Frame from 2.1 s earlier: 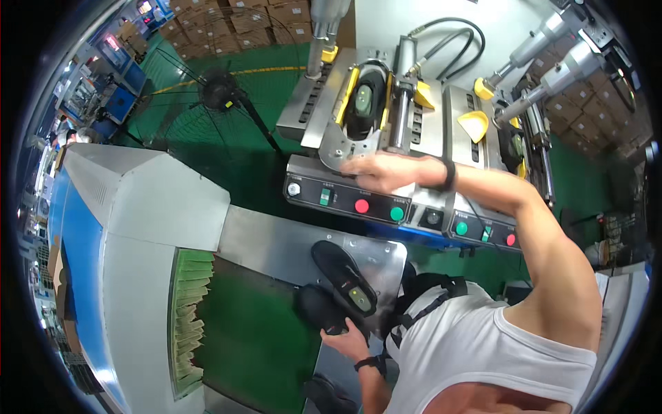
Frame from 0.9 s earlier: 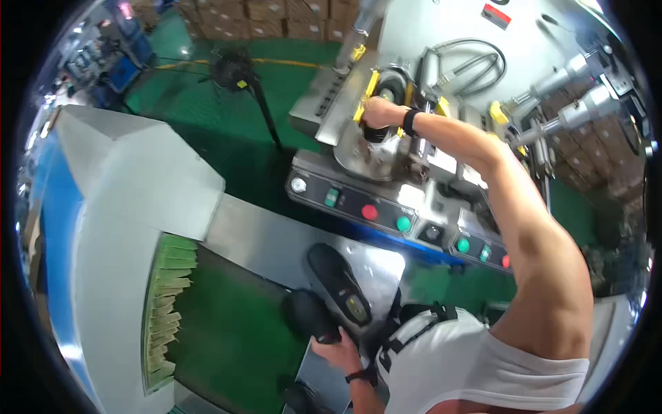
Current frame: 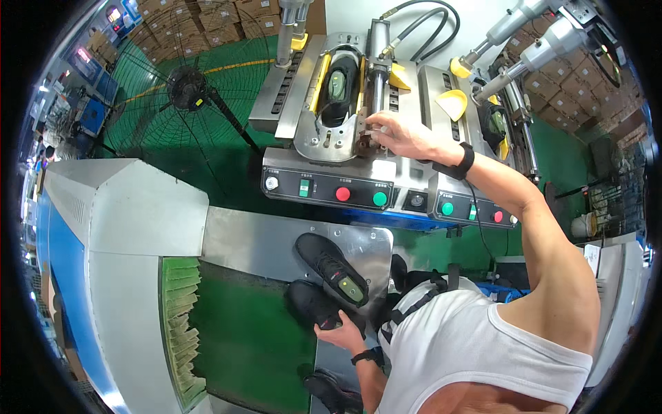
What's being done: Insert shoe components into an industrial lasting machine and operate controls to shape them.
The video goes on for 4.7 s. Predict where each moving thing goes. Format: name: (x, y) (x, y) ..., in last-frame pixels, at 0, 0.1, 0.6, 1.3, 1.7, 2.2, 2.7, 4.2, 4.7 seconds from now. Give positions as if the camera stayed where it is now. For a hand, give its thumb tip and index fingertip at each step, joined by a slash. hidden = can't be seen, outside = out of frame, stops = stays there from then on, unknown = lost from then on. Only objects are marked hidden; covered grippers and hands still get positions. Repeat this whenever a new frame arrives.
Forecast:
black sneaker on a green last: (332, 268) (332, 268) (332, 268) (332, 268) (332, 268) (332, 268) (332, 268) (379, 284) (526, 294)
black sneaker on a green last: (314, 304) (315, 304) (315, 303) (316, 305) (316, 304) (315, 303) (327, 311) (327, 319) (483, 282)
left hand: (341, 314)/(315, 326) (340, 314)/(315, 326) (345, 313)/(319, 325) (339, 314)/(313, 327) (336, 315)/(310, 326) (338, 310)/(312, 321) (326, 322)/(310, 318) (334, 332)/(319, 327) (469, 311)/(462, 289)
right hand: (374, 135)/(368, 118) (360, 112)/(359, 95) (325, 217)/(324, 215) (400, 239)/(389, 216) (389, 231)/(381, 209) (440, 255)/(437, 238) (436, 261)/(429, 248) (396, 291)/(392, 287) (535, 318)/(521, 312)

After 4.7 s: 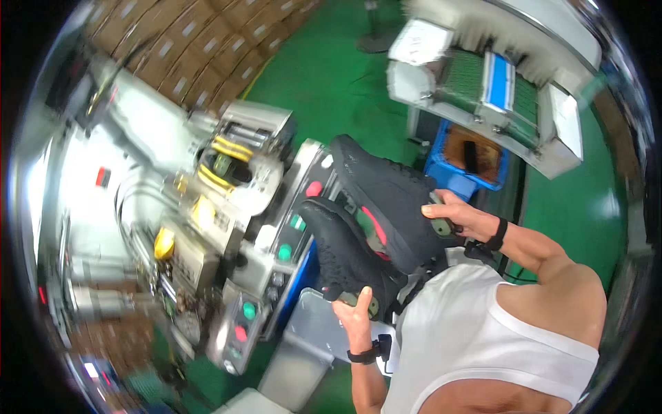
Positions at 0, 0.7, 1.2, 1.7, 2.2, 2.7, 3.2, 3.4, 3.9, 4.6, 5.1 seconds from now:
black sneaker on a green last: (391, 205) (536, 94) (527, 88) (528, 72) stops
black sneaker on a green last: (350, 259) (469, 54) (471, 46) stops
left hand: (367, 289)/(347, 281) (471, 70)/(453, 54) (484, 58)/(464, 40) (392, 215)/(377, 213) (399, 315)/(395, 320) (395, 344)/(392, 344) (399, 336)/(399, 336) (399, 329)/(400, 330) (395, 354)/(392, 357) outside outside
right hand: (424, 209)/(420, 206) (535, 109)/(550, 112) (531, 82)/(545, 78) (416, 142)/(405, 135) (388, 214)/(383, 206) (363, 272)/(358, 261) (379, 234)/(384, 230) (373, 234)/(375, 231) (361, 234)/(361, 230) (416, 219)/(417, 212) (418, 223)/(418, 213)

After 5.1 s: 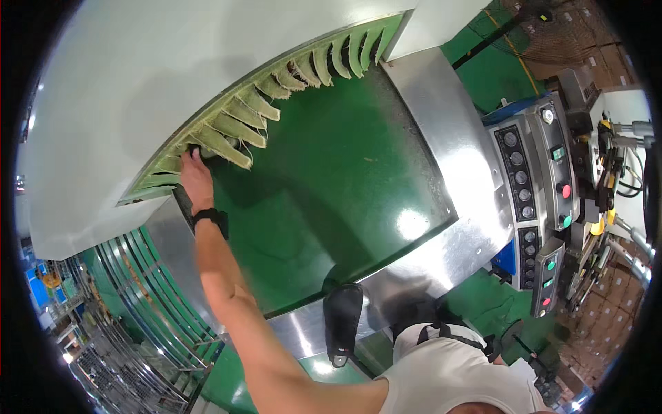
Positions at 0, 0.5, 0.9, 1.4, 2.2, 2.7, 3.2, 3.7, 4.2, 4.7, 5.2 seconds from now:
black sneaker on a green last: (591, 256) (591, 256) (591, 256) (591, 256) (584, 248) (586, 285) (508, 265) (461, 226) (466, 226) (463, 224) (474, 227)
black sneaker on a green last: (199, 153) (356, 234) (539, 289) (571, 340) (584, 348) (593, 322) (589, 255) (587, 251) (583, 253) (585, 251) (597, 263)
left hand: (196, 150)/(189, 150) (326, 223)/(323, 215) (522, 296)/(523, 289) (594, 290)/(598, 282) (585, 250)/(585, 232) (584, 282)/(582, 268) (498, 280)/(481, 254) (435, 259)/(428, 234) (441, 261)/(430, 234) (436, 256)/(425, 229) (445, 257)/(437, 227)
right hand: (485, 350)/(485, 349) (478, 295)/(484, 281) (493, 301)/(511, 279) (552, 345)/(551, 329) (563, 358)/(559, 344) (579, 331)/(576, 323) (593, 247)/(590, 251) (589, 242)/(586, 243) (586, 243)/(584, 248) (584, 244)/(584, 255) (560, 285)/(569, 279)

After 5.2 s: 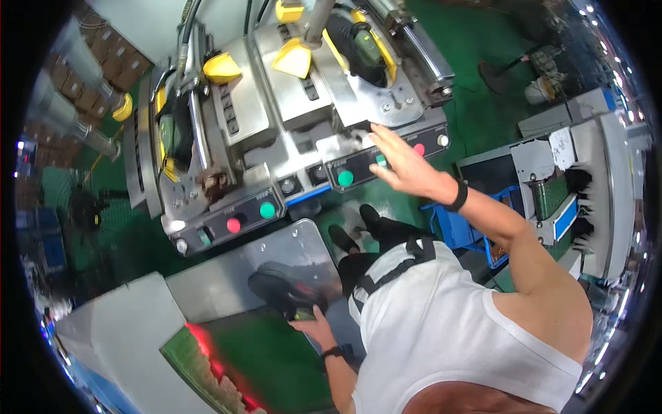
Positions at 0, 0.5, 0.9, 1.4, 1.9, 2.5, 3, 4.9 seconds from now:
black sneaker on a green last: hidden (350, 377) (350, 377) (350, 377) (348, 370) (314, 350) (369, 283) (586, 187)
black sneaker on a green last: (287, 291) (286, 297) (284, 297) (292, 298) (280, 298) (296, 311) (455, 302) (591, 232)
left hand: (315, 308)/(285, 319) (313, 306)/(290, 318) (313, 297)/(293, 308) (342, 316)/(323, 320) (373, 368)/(358, 379) (332, 357)/(320, 356) (375, 313)/(357, 293) (569, 215)/(574, 191)
right hand: (375, 170)/(374, 137) (364, 198)/(345, 180) (386, 216)/(369, 200) (360, 256)/(342, 234) (311, 293)/(292, 261) (308, 296)/(306, 279) (455, 290)/(441, 261) (573, 239)/(580, 245)

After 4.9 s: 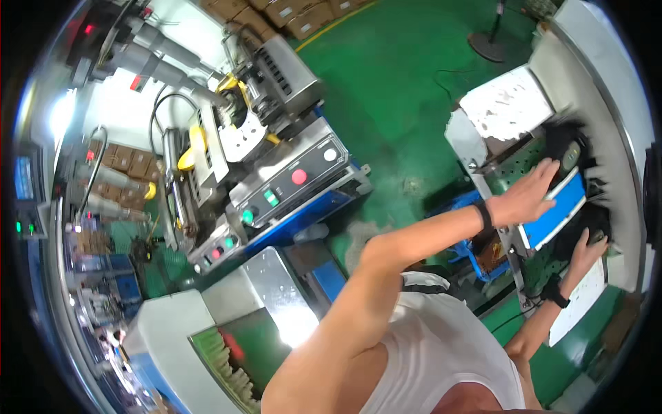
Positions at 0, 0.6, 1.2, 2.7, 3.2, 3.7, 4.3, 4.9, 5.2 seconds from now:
black sneaker on a green last: (588, 228) (597, 215) stops
black sneaker on a green last: hidden hidden hidden hidden hidden hidden hidden (267, 352) (237, 304)
left hand: (548, 205)/(550, 163) (321, 283)/(314, 275) (325, 299)/(324, 296) (362, 331)/(345, 310) (300, 361)/(298, 358) (259, 391)/(261, 393) (265, 397)/(260, 397) (268, 358)/(261, 352) (247, 307)/(243, 297)
right hand: (591, 230)/(605, 235) (594, 212)/(599, 206) (466, 171)/(477, 147) (418, 239)/(424, 237) (368, 253)/(374, 244) (356, 275)/(361, 264) (369, 264)/(372, 253) (285, 338)/(260, 322) (266, 309)/(256, 289)

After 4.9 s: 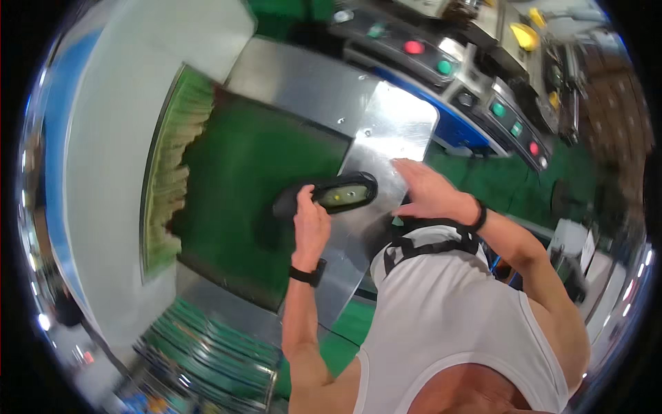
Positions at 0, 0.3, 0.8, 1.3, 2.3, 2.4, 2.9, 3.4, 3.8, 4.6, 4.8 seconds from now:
black sneaker on a green last: (562, 75) (562, 75) (562, 75) (536, 66) (545, 72) (545, 69) (387, 115) (375, 137) (370, 137) (373, 135) (379, 135)
black sneaker on a green last: (326, 196) (449, 132) (556, 187) (559, 197) (578, 181) (584, 180) (591, 173) (592, 140) (554, 76) (539, 79) (539, 76)
left hand: (314, 204)/(309, 187) (477, 160)/(484, 147) (563, 84)/(557, 70) (537, 77)/(528, 58) (538, 53)/(530, 54) (534, 54)/(525, 51) (374, 110)/(350, 99) (365, 165)/(344, 148) (366, 163)/(338, 151) (370, 165)/(341, 153) (376, 163)/(348, 152)
right hand: (401, 210)/(399, 164) (455, 173)/(470, 148) (564, 209)/(555, 193) (563, 219)/(551, 205) (583, 198)/(572, 193) (590, 193)/(580, 188) (603, 180)/(594, 176) (603, 147)/(596, 141) (562, 68)/(557, 74) (545, 67)/(548, 71) (543, 64)/(545, 65)

